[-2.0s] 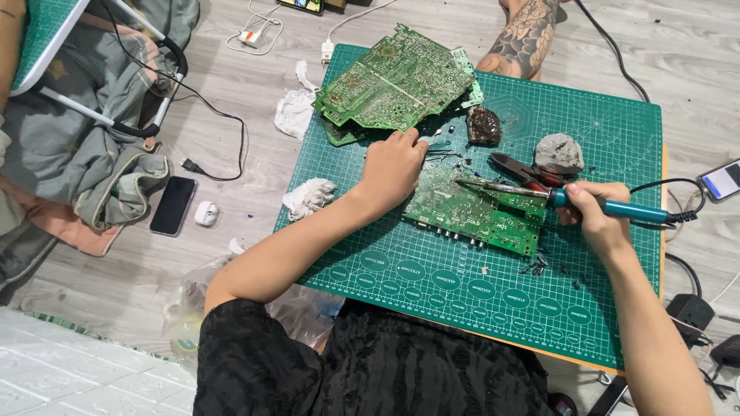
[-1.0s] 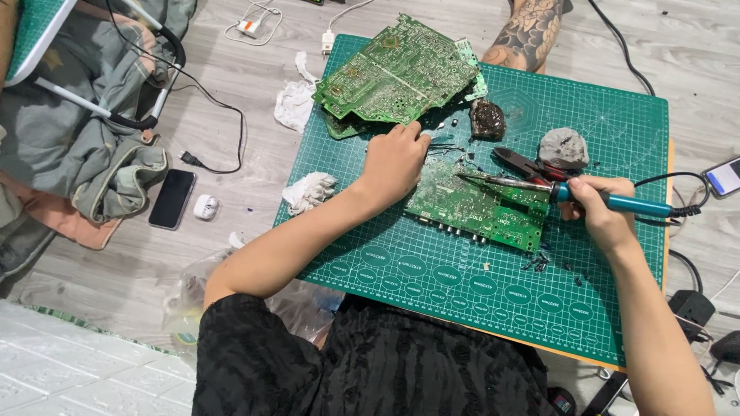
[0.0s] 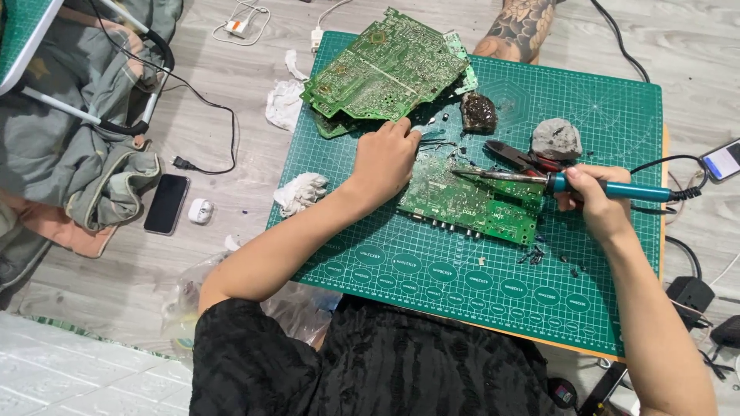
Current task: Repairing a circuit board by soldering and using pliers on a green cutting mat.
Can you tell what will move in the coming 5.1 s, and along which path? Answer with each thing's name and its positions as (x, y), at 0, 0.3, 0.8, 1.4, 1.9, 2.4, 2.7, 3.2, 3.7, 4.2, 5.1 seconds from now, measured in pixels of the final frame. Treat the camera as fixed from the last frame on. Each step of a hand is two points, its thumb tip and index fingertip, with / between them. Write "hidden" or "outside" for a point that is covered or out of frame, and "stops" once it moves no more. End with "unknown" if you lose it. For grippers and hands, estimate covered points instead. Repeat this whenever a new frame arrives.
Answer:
right hand: (572, 170)/(559, 189) (565, 173)/(555, 190) (557, 184)/(554, 191) (555, 187)/(553, 190) (558, 187)/(555, 189) (558, 186)/(555, 190) (559, 186)/(555, 189) (560, 185)/(558, 191) (565, 182)/(561, 189) stops

